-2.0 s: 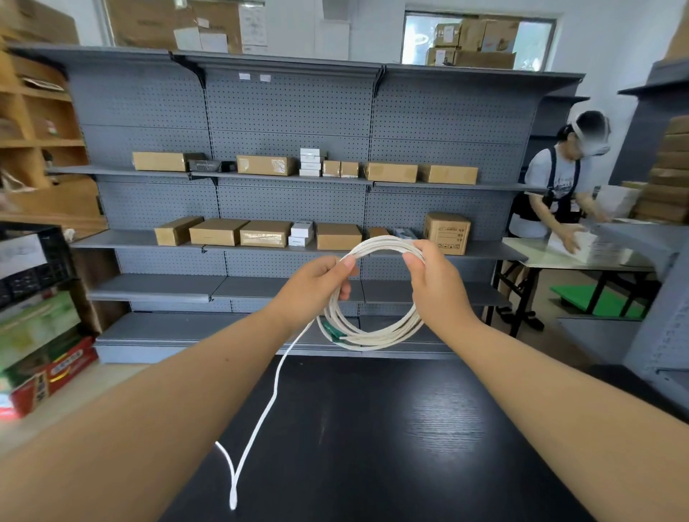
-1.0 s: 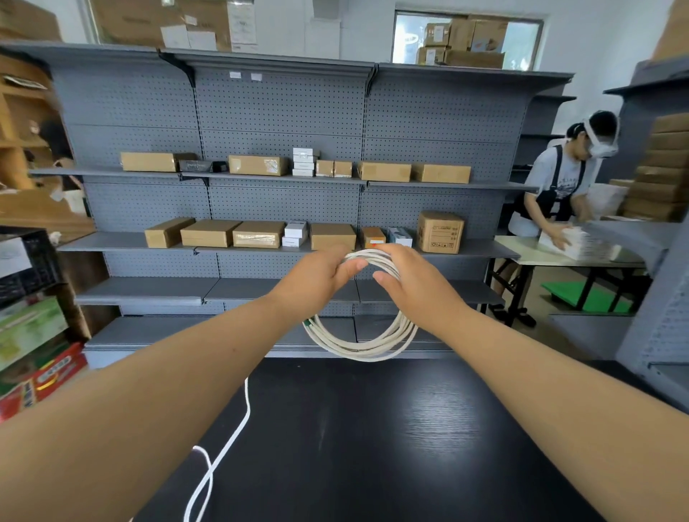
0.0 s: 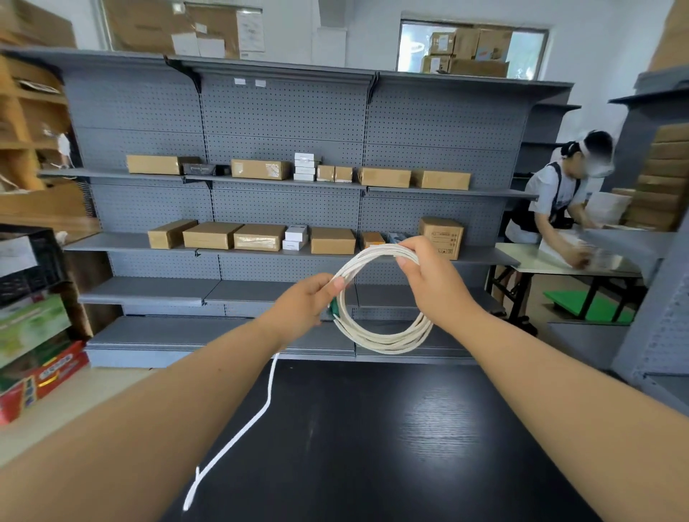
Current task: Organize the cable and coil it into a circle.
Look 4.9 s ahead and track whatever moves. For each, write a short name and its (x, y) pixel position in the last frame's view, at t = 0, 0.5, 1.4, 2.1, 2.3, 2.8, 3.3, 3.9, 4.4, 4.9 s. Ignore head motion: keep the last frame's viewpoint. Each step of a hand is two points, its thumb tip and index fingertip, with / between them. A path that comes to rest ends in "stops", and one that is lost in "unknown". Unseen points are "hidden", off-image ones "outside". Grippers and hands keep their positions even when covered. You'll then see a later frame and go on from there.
white cable with green tape: (383, 299) (366, 298) (339, 294) (350, 280) (351, 283) (352, 306) (357, 291) (336, 300) (331, 314) (354, 303)
left hand: (342, 276)/(348, 292) (330, 252)/(334, 271) (326, 243)/(317, 252) (321, 244)/(321, 262) (323, 240)/(316, 259) (361, 261)/(346, 267) (341, 259)/(339, 270) (322, 251)/(316, 259) (328, 259)/(316, 273) (328, 269)/(332, 286)
right hand: (398, 252)/(394, 249) (398, 260)/(393, 258) (348, 246)/(347, 244) (384, 245)/(380, 253) (374, 257)/(376, 250) (372, 264)/(362, 257) (391, 246)/(382, 248) (360, 258)/(371, 226) (339, 259)/(332, 262) (363, 248)/(362, 252)

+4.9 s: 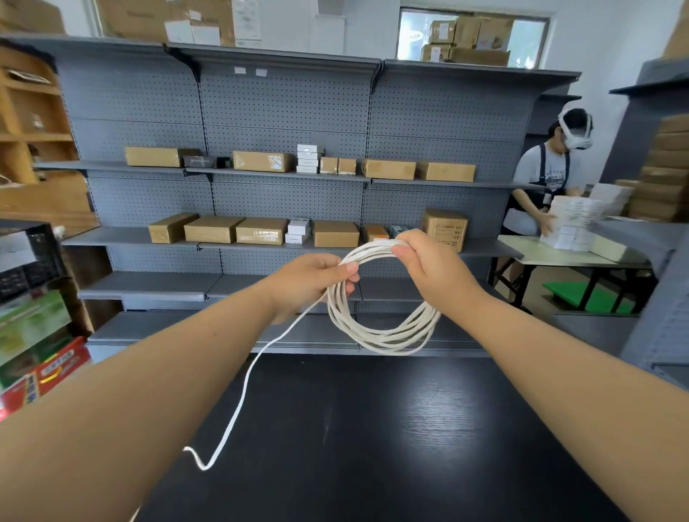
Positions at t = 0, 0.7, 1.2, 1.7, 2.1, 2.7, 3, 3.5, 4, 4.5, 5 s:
white cable with green tape: (383, 298) (397, 299) (384, 300) (388, 310) (382, 295) (396, 285) (400, 291) (375, 299) (373, 289) (368, 280) (366, 279)
left hand: (356, 263)/(359, 281) (375, 247)/(374, 264) (380, 242)/(369, 248) (365, 260)/(371, 277) (361, 235)/(360, 250) (366, 240)/(380, 254) (375, 239)/(379, 262) (385, 240)/(376, 254) (355, 256)/(355, 280) (338, 230)/(346, 247) (350, 233)/(336, 254)
right hand: (393, 242)/(389, 246) (427, 246)/(417, 252) (401, 253)/(390, 233) (383, 257)/(382, 258) (382, 236)/(383, 232) (423, 228)/(418, 236) (427, 241)/(418, 244) (395, 250)/(387, 228) (399, 235)/(393, 238) (408, 240)/(399, 237) (404, 251)/(397, 245)

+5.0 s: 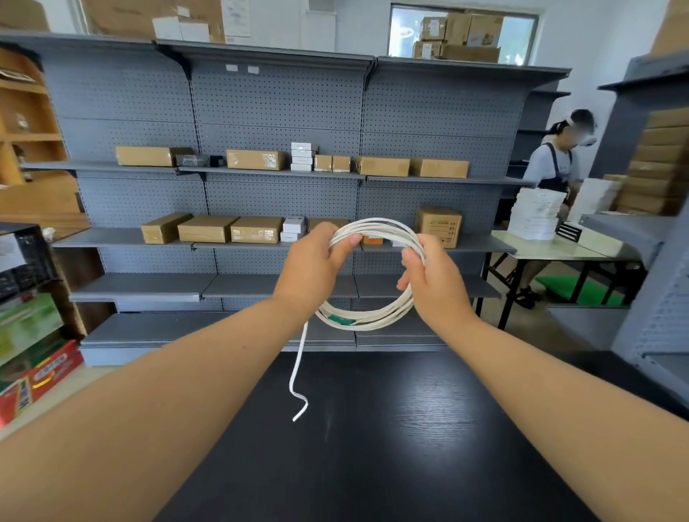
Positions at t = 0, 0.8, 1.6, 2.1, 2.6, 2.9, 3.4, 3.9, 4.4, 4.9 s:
white cable with green tape: (368, 274) (391, 280) (374, 279) (371, 269) (367, 273) (364, 271) (361, 281) (389, 292) (400, 290) (377, 305)
left hand: (352, 229)/(339, 251) (366, 252)/(368, 270) (368, 227)/(353, 242) (350, 242)/(343, 263) (339, 218)/(344, 246) (333, 206)/(332, 242) (353, 210)/(340, 240) (372, 237)/(378, 255) (378, 239)/(373, 254) (388, 254)/(371, 269)
right hand: (406, 246)/(398, 240) (424, 232)/(414, 235) (402, 239)/(397, 230) (407, 224)/(398, 228) (414, 241)/(400, 242) (390, 249)/(395, 244) (382, 236)/(370, 247) (410, 237)/(406, 248) (430, 258)/(423, 263) (399, 252)/(390, 266)

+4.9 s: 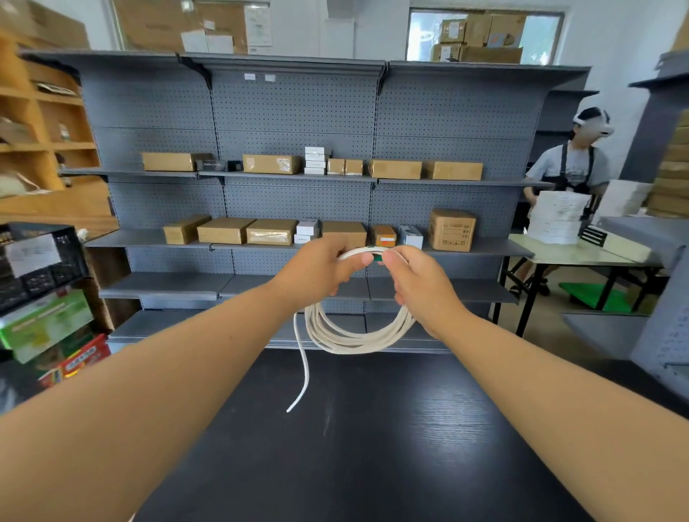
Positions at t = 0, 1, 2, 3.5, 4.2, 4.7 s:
white cable with green tape: (361, 300) (328, 275) (359, 279) (359, 286) (352, 279) (342, 283)
left hand: (371, 251)/(356, 265) (314, 219)/(312, 238) (341, 240)/(335, 246) (341, 266)/(332, 254) (326, 240)/(332, 244) (337, 237)/(340, 236)
right hand: (384, 249)/(376, 263) (353, 241)/(360, 235) (386, 230)/(384, 241) (371, 235)/(372, 237) (382, 243)/(378, 250) (358, 246)/(360, 235)

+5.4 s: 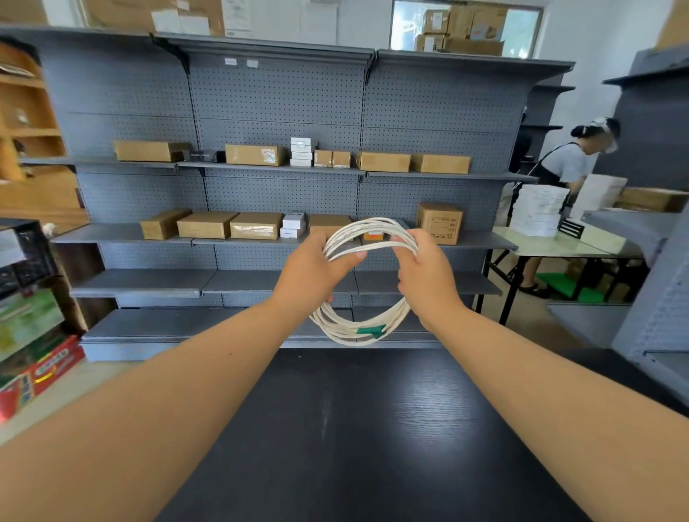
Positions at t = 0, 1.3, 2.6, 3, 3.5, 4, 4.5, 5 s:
white cable with green tape: (365, 282) (375, 279) (418, 262) (401, 255) (368, 249) (344, 253) (326, 283) (323, 314)
left hand: (359, 247)/(346, 244) (374, 257)/(356, 257) (414, 320)/(398, 225) (411, 297)/(374, 212) (371, 286)/(343, 199) (331, 262)/(328, 234) (320, 288)/(317, 270) (302, 317)/(311, 305)
right hand: (392, 237)/(389, 243) (419, 220)/(404, 237) (452, 206)/(431, 222) (428, 205)/(413, 224) (393, 201)/(378, 216) (382, 209)/(366, 236) (328, 314)/(331, 250) (338, 311)/(340, 305)

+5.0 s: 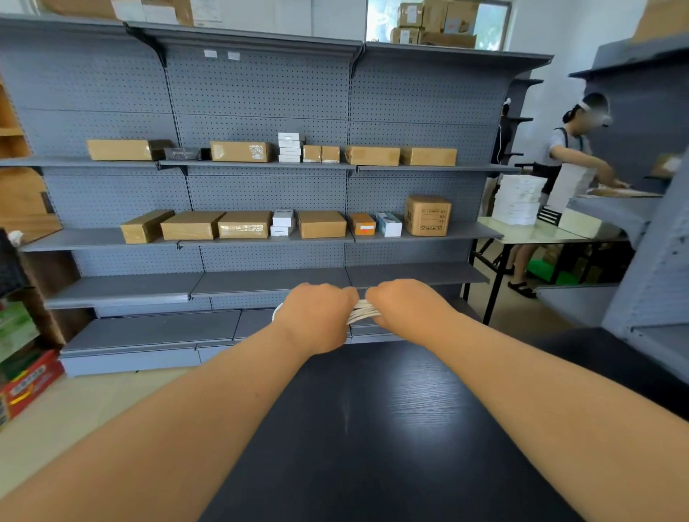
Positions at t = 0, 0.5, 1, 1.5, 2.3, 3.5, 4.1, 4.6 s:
white cable with green tape: (358, 310) (357, 326) (353, 325) (357, 315) (357, 315) (360, 312) (381, 332) (468, 367)
left hand: (339, 314)/(345, 301) (327, 325)/(332, 318) (320, 333)/(330, 317) (334, 324)/(336, 309) (331, 323)/(330, 311) (325, 310)/(324, 303) (349, 329)/(344, 323) (437, 362)/(432, 358)
right hand: (374, 306)/(373, 300) (369, 326)/(371, 319) (369, 327)/(375, 322) (376, 316)/(381, 316) (379, 315)/(384, 316) (381, 319)/(377, 306) (402, 332)/(412, 329) (485, 370)/(492, 367)

